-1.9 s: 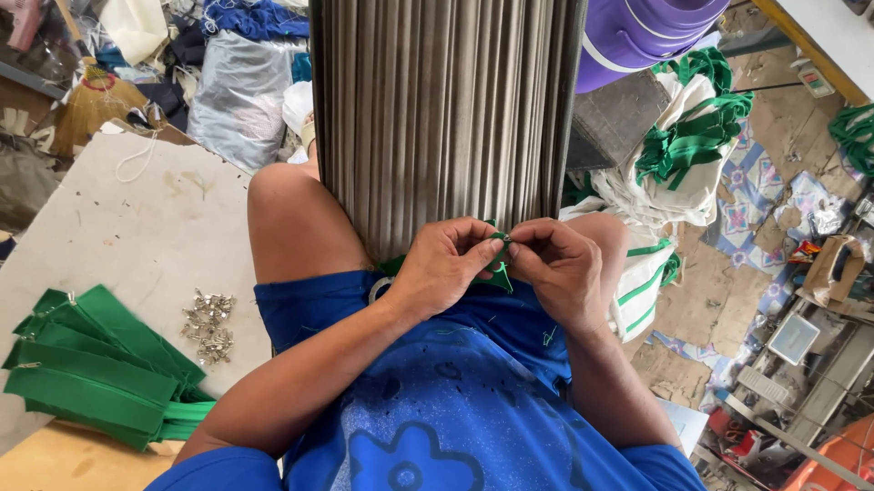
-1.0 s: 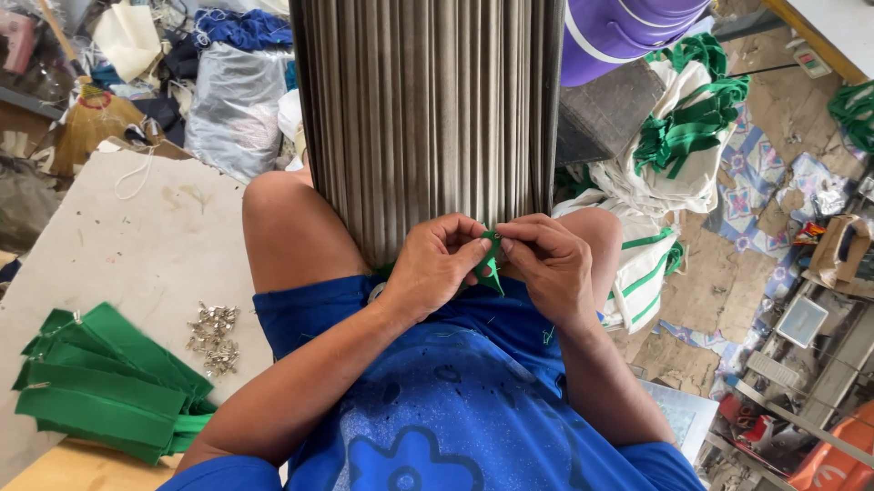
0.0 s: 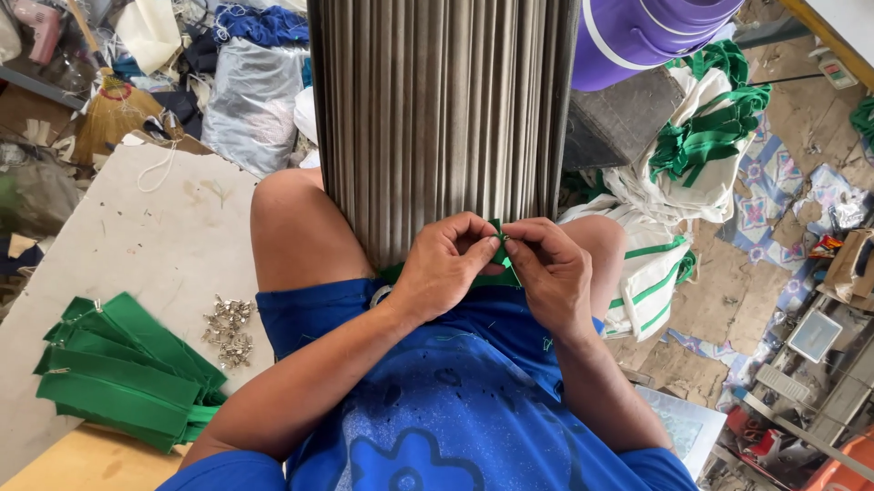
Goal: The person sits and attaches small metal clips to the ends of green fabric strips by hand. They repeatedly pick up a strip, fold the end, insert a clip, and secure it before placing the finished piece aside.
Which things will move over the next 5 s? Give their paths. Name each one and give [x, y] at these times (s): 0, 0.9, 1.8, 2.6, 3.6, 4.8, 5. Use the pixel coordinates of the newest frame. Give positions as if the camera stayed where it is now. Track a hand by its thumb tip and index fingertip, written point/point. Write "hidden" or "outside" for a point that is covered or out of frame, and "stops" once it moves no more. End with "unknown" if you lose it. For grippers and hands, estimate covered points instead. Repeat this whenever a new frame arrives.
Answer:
green zipper fabric strip: [497, 269] [520, 269] [497, 247] [513, 248] [506, 246] [502, 267] [512, 264]
small metal zipper slider: [501, 237] [521, 256] [498, 263] [516, 270] [511, 262] [517, 249] [518, 245]
left hand: [502, 239]/[505, 240] [510, 261]/[512, 261] [494, 267]/[502, 270] [511, 278]/[509, 282] [506, 276]/[504, 231] [513, 246]/[514, 244] [516, 244]/[520, 244]
right hand: [506, 240]/[504, 230] [527, 257]/[528, 246] [505, 264]/[505, 258] [520, 274]/[522, 273] [517, 268]/[515, 263] [511, 257]/[517, 243] [525, 251]/[526, 239]

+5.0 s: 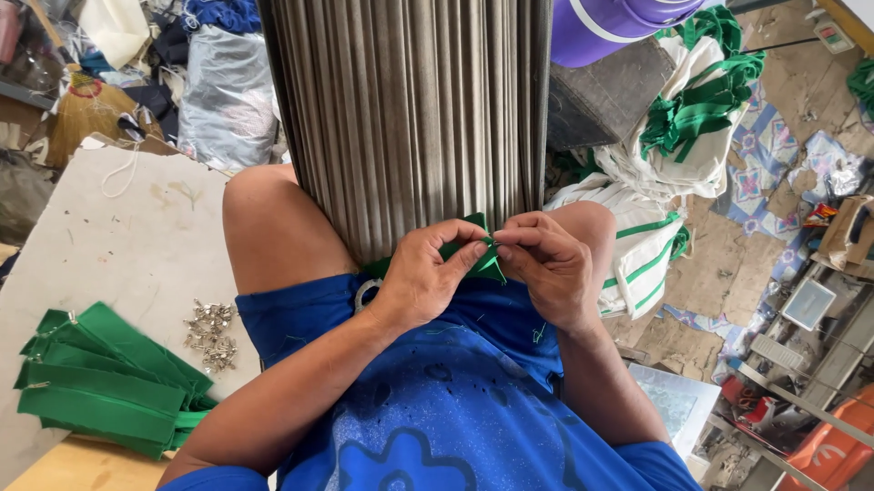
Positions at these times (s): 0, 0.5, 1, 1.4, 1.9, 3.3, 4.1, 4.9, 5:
green zipper fabric strip: [485, 262] [504, 265] [476, 262] [476, 271] [498, 273] [498, 263] [482, 257] [485, 251] [489, 250]
small metal zipper slider: [490, 241] [515, 242] [499, 245] [486, 248] [509, 252] [510, 247] [497, 247] [494, 222] [496, 222]
left hand: [487, 242]/[492, 240] [511, 246]/[511, 243] [485, 257]/[487, 254] [481, 254]/[484, 246] [506, 259]/[508, 249] [507, 256]/[506, 242] [486, 251]/[482, 235] [492, 230]/[497, 211] [491, 229]/[493, 214]
right hand: [498, 247]/[499, 235] [523, 239]/[517, 233] [497, 246]/[490, 246] [493, 246]/[491, 236] [513, 253]/[514, 246] [512, 250]/[515, 239] [493, 252]/[497, 240] [494, 250]/[518, 209] [490, 246]/[504, 220]

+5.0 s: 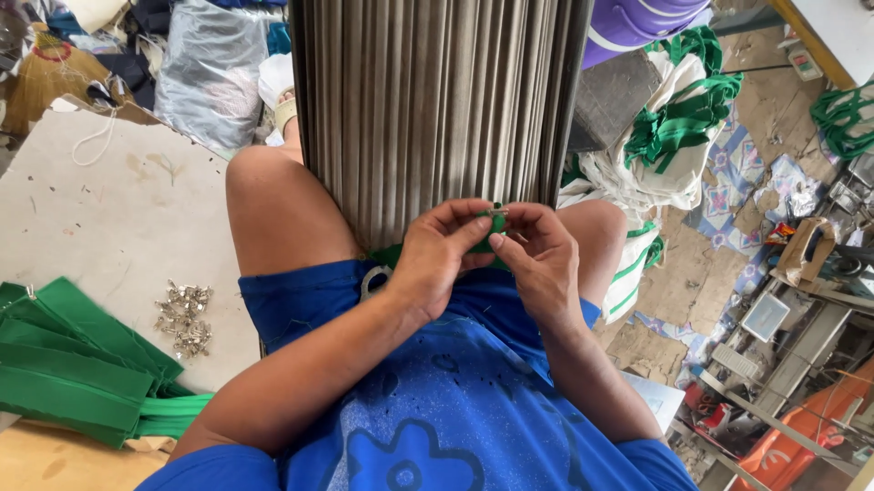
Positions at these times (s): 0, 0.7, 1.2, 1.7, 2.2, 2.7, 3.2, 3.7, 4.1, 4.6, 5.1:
green zipper fabric strip: [488, 239] [477, 251] [484, 258] [493, 256] [478, 257] [490, 255] [494, 255] [483, 256] [489, 257] [492, 259] [482, 262]
small metal zipper slider: [496, 211] [475, 226] [490, 232] [501, 236] [484, 240] [497, 237] [500, 237] [487, 240] [494, 241] [497, 245] [487, 247]
left hand: [490, 218]/[492, 203] [473, 234]/[475, 224] [485, 242]/[484, 227] [491, 250]/[484, 203] [475, 251]/[466, 190] [484, 251]/[470, 183] [488, 251]/[475, 182] [476, 251]/[467, 184] [481, 255]/[474, 186] [483, 255]/[479, 192] [476, 257]/[472, 193]
right hand: [489, 235]/[504, 210] [480, 229]/[481, 223] [491, 239]/[498, 226] [501, 243]/[509, 232] [483, 245]/[495, 234] [496, 242]/[509, 236] [502, 243]/[513, 234] [491, 245]/[502, 236] [497, 247]/[508, 239] [500, 249]/[509, 242] [488, 251]/[496, 244]

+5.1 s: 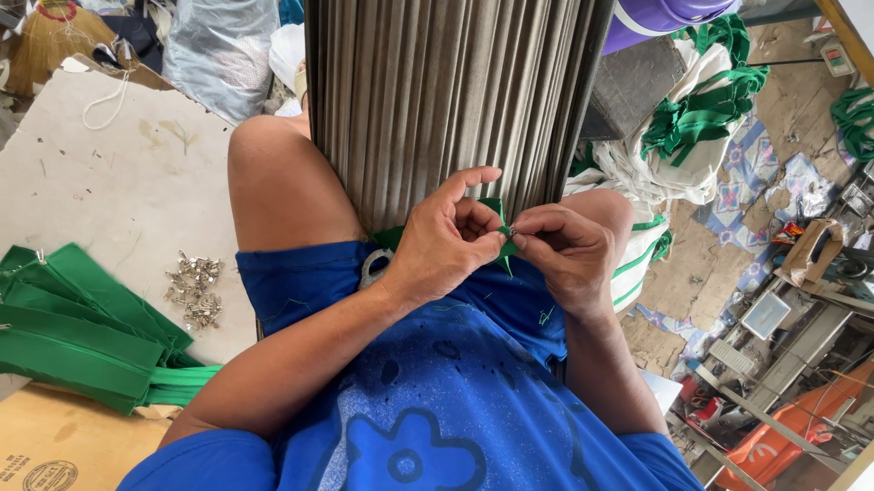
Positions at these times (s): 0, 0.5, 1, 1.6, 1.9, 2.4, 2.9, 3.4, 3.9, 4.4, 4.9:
green zipper fabric strip: [504, 247] [503, 252] [507, 253] [497, 250] [495, 249] [497, 243] [494, 241] [488, 240] [489, 241] [487, 243] [482, 242]
small metal zipper slider: [509, 232] [511, 238] [520, 228] [502, 218] [505, 222] [506, 228] [504, 229] [499, 215] [495, 225] [494, 233] [491, 224]
left hand: [499, 242]/[499, 176] [504, 241]/[502, 187] [521, 229]/[521, 209] [501, 226]/[504, 209] [498, 224]/[504, 211] [502, 226]/[508, 217] [503, 226]/[509, 223] [496, 210]/[499, 203] [493, 222]/[496, 219] stops
right hand: [510, 237]/[518, 230] [512, 241]/[517, 237] [520, 243]/[544, 212] [514, 230]/[513, 224] [515, 225]/[512, 228] [512, 225]/[515, 232] [511, 227]/[512, 231] [512, 218]/[507, 216] [501, 221]/[505, 229] [502, 230]/[505, 232] [504, 229]/[499, 230]

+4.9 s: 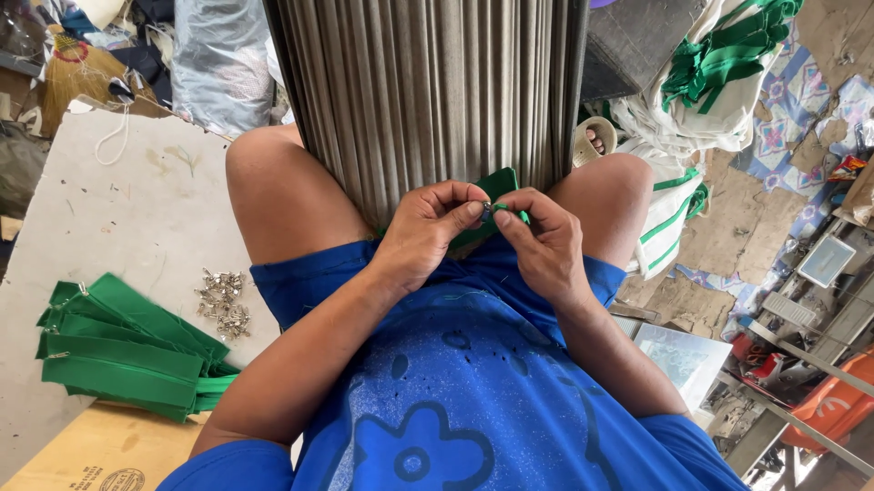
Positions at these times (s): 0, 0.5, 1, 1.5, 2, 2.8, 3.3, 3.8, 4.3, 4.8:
green zipper fabric strip: [479, 229] [483, 231] [483, 232] [478, 228] [481, 226] [471, 231] [478, 235] [477, 240] stops
small metal zipper slider: [486, 209] [490, 219] [490, 223] [485, 208] [481, 209] [470, 202] [469, 207] [474, 211] stops
left hand: [485, 205]/[488, 201] [489, 212]/[492, 210] [489, 216]/[493, 211] [481, 207]/[487, 202] [478, 205]/[482, 199] [466, 195]/[469, 189] [462, 205]/[468, 201] [474, 205]/[477, 200] [466, 213]/[468, 208] [466, 209]/[469, 203]
right hand: [500, 212]/[496, 214] [497, 216]/[502, 220] [495, 218]/[501, 223] [492, 213]/[491, 205] [497, 192]/[489, 198] [483, 188]/[482, 192] [484, 205]/[489, 210] [481, 210]/[488, 216] [477, 213]/[483, 219] [478, 212]/[480, 213]

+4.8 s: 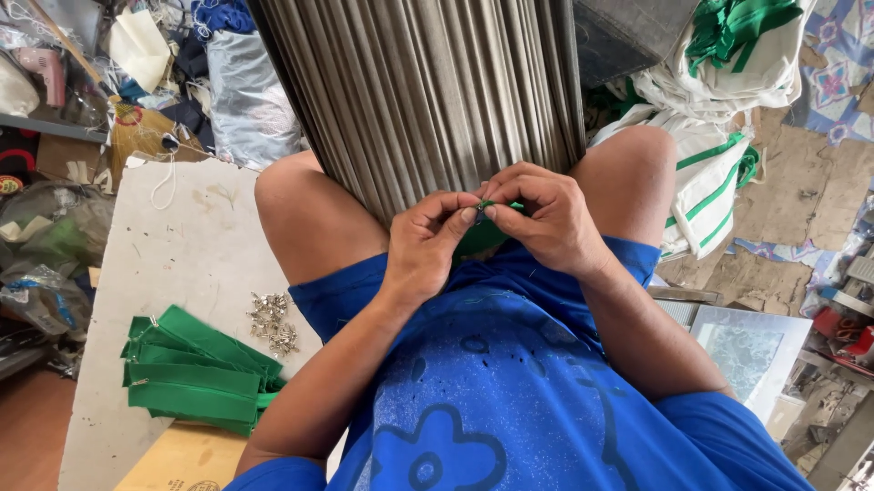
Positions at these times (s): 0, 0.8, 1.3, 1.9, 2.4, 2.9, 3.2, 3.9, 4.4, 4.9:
small metal zipper slider: [479, 213] [478, 212] [482, 214] hidden hidden [483, 207] [478, 213] [482, 222] stops
left hand: [473, 207]/[477, 200] [473, 208]/[479, 207] [475, 209]/[480, 209] [475, 208]/[481, 208] [476, 210]/[479, 211] [475, 202]/[482, 203] [473, 205]/[478, 202] [477, 214]/[480, 212] stops
right hand: [485, 207]/[488, 208] [485, 210]/[491, 214] [487, 211]/[490, 213] [485, 204]/[488, 218] [491, 212]/[491, 218] [493, 204]/[493, 208] [486, 215]/[484, 206] [487, 222]/[486, 221] [489, 225]/[487, 228] [491, 226]/[487, 210]

